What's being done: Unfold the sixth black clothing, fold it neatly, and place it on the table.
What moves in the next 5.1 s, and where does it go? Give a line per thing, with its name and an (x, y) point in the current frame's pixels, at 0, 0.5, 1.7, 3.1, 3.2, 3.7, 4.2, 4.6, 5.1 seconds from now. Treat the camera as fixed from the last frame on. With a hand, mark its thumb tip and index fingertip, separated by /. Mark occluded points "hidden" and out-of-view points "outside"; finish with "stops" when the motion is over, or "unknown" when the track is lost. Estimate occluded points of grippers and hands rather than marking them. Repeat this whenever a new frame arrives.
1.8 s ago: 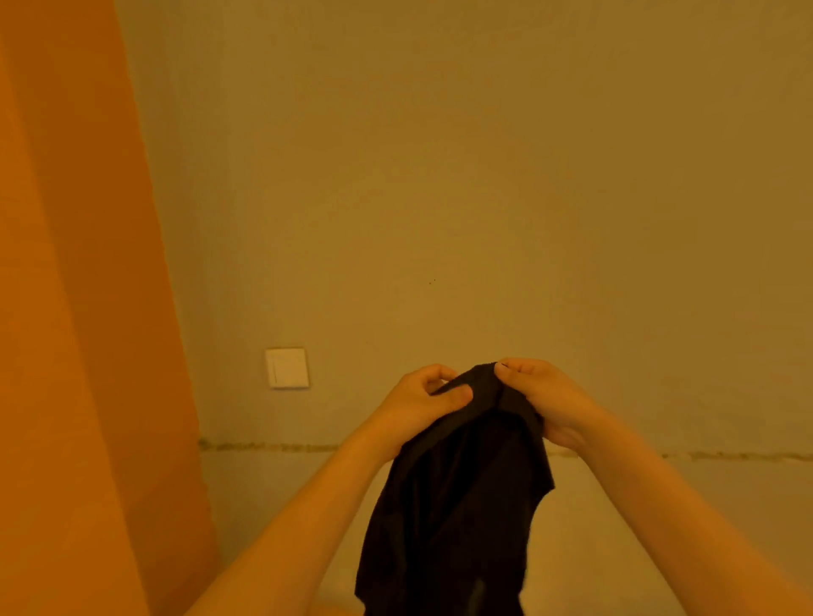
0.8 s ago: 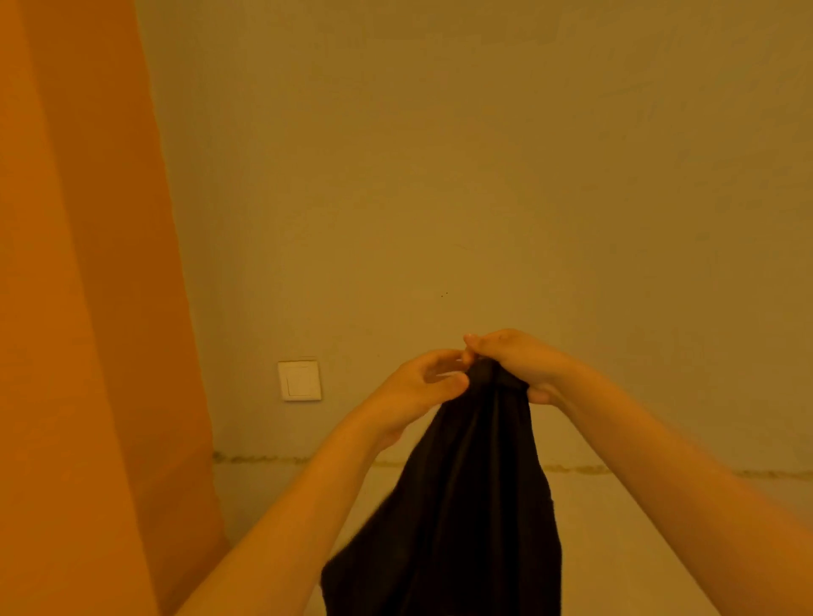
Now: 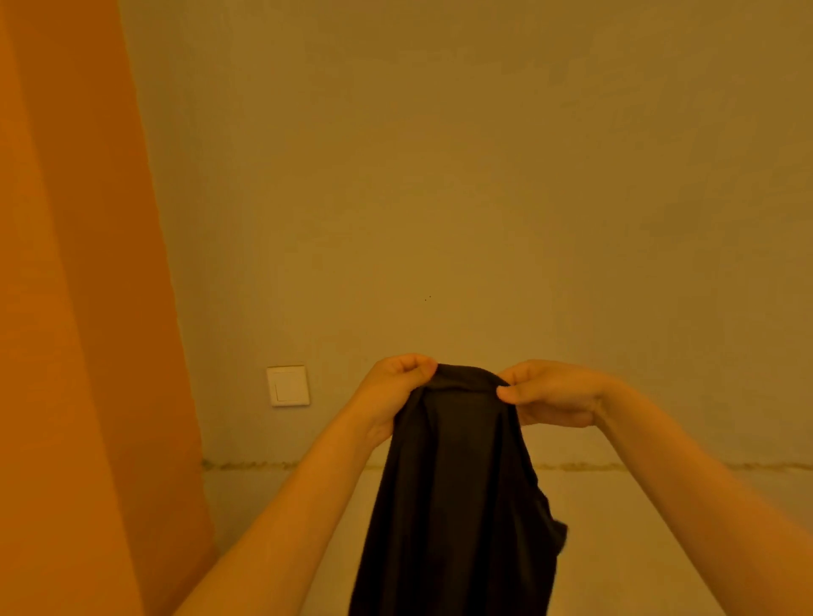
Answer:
black sleeveless V-neck top: (457, 502) (465, 502) (463, 487) (450, 454) (452, 449) (460, 460) (438, 458) (444, 453) (460, 461)
left hand: (438, 362)/(446, 372) (437, 386)/(432, 391) (459, 345)/(471, 356) (333, 312)/(335, 312) (334, 309)/(335, 307) (340, 323)/(342, 320) (335, 318)/(338, 308) (336, 319)/(334, 315) (341, 318)/(341, 319)
right hand: (490, 400)/(476, 411) (435, 386)/(441, 393) (480, 339)/(444, 359) (558, 314)/(545, 312) (563, 305)/(544, 304) (555, 315)/(551, 311) (544, 337)/(534, 331) (544, 322)/(534, 304) (534, 309)/(536, 295)

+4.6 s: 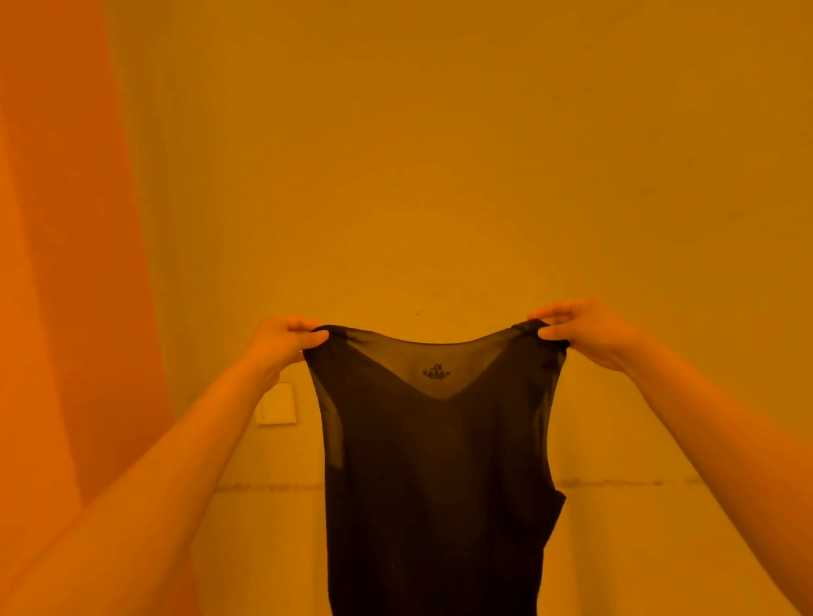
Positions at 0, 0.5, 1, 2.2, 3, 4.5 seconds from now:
black sleeveless V-neck top: (438, 476) (455, 484) (416, 553) outside outside outside
left hand: (326, 336)/(324, 332) (331, 335)/(331, 336) (302, 365)/(303, 364) (265, 538)/(266, 545) outside outside
right hand: (538, 339)/(528, 321) (529, 326)/(530, 312) (556, 371)/(543, 355) outside outside outside

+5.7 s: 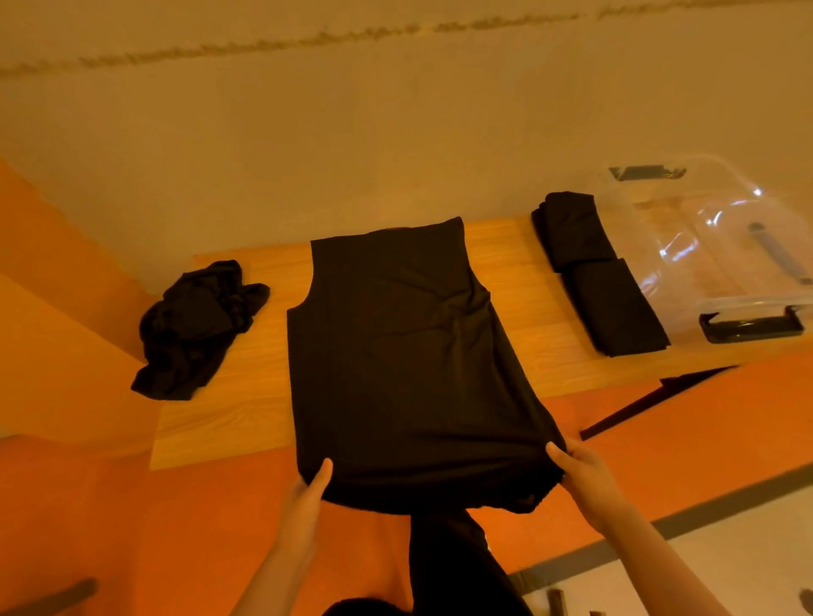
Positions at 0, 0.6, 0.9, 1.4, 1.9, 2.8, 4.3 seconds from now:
black sleeveless V-neck top: (406, 375) (411, 267) (411, 307) (397, 264) (457, 249) (416, 153) (452, 70)
left hand: (332, 455)/(326, 447) (276, 248)/(261, 227) (305, 321)/(295, 321) (504, 259)/(480, 221) (499, 163)/(512, 172) (465, 61)/(457, 32) (313, 115)/(303, 117)
right hand: (543, 439)/(527, 437) (552, 233)/(535, 222) (530, 284)/(521, 290) (498, 227)/(484, 223) (499, 178)/(494, 159) outside/(469, 5) outside

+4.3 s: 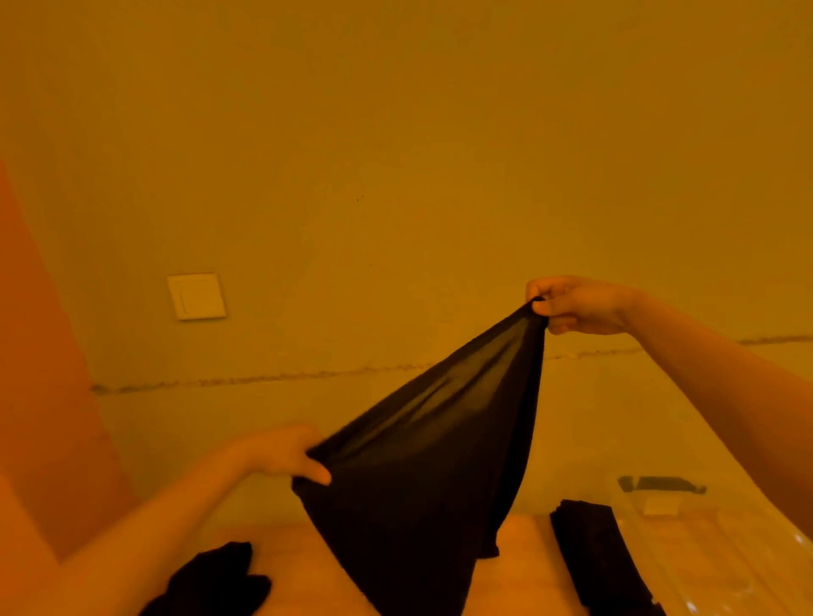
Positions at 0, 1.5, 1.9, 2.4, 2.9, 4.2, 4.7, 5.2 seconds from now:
black sleeveless V-neck top: (432, 476) (407, 388) (406, 384) (401, 379) (408, 380) (408, 439) outside outside
left hand: (332, 480)/(325, 478) (235, 246)/(233, 241) (236, 248)/(223, 250) (237, 228)/(233, 225) (246, 246)/(241, 241) (242, 419)/(251, 420) outside outside
right hand: (532, 317)/(536, 312) (562, 236)/(564, 243) (560, 223)/(558, 223) (559, 229)/(561, 227) (563, 241)/(563, 237) (593, 393)/(596, 393) outside outside

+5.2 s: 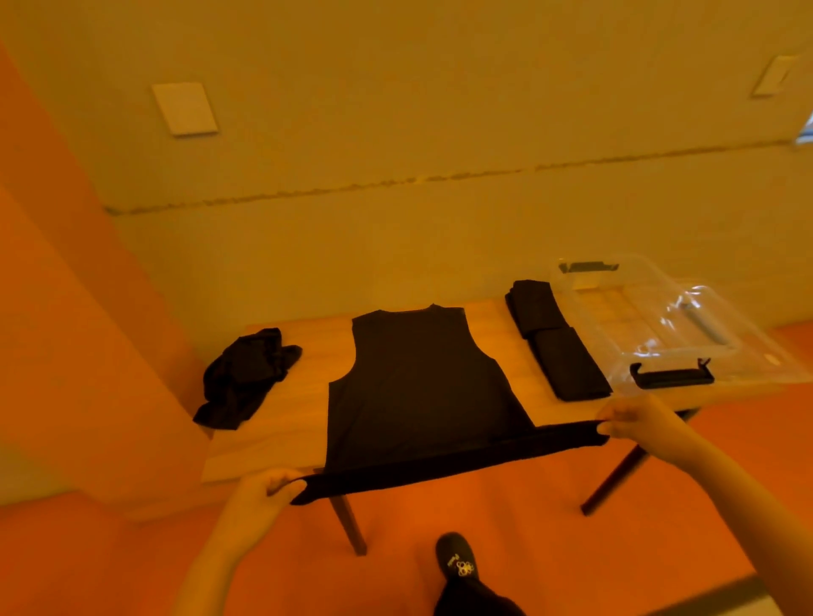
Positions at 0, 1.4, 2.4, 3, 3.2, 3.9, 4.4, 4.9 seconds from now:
black sleeveless V-neck top: (419, 406) (413, 352) (418, 364) (418, 354) (417, 362) (418, 363) (416, 368) (418, 395)
left hand: (304, 484)/(313, 492) (386, 365)/(376, 355) (349, 327)/(346, 325) (348, 314)/(346, 313) (373, 342)/(369, 330) (359, 436)/(351, 412) (361, 437)/(343, 430) (324, 504)/(340, 469)
right hand: (599, 431)/(599, 439) (439, 333)/(441, 314) (461, 311)/(460, 308) (452, 302)/(451, 298) (438, 318)/(439, 315) (489, 405)/(492, 392) (495, 410)/(494, 387) (549, 450)/(525, 431)

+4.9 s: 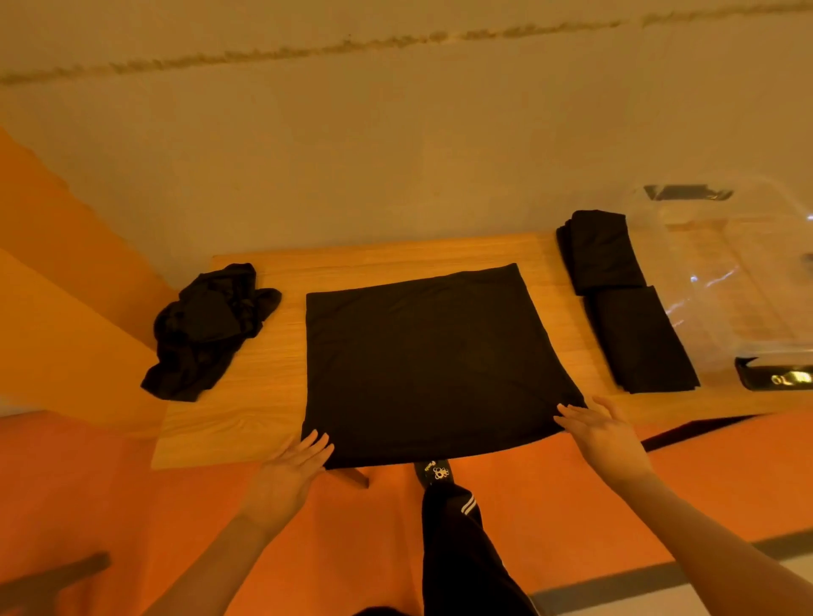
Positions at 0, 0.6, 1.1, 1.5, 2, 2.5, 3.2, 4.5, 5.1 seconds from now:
black sleeveless V-neck top: (429, 368) (430, 369) (430, 371) (431, 370) (419, 364) (448, 271) (437, 163) (428, 175) (439, 320)
left hand: (305, 499)/(325, 458) (327, 484)/(328, 447) (337, 513)/(331, 441) (331, 471)/(335, 422) (317, 420)/(329, 404) (232, 205)/(254, 223) (199, 52)/(188, 54) (113, 41)/(128, 27) (287, 223)/(293, 223)
right hand: (598, 455)/(568, 427) (581, 447)/(563, 413) (585, 452)/(563, 424) (579, 442)/(564, 421) (581, 394)/(568, 386) (620, 102)/(608, 141) outside (761, 38)/(745, 16) (577, 212)/(569, 202)

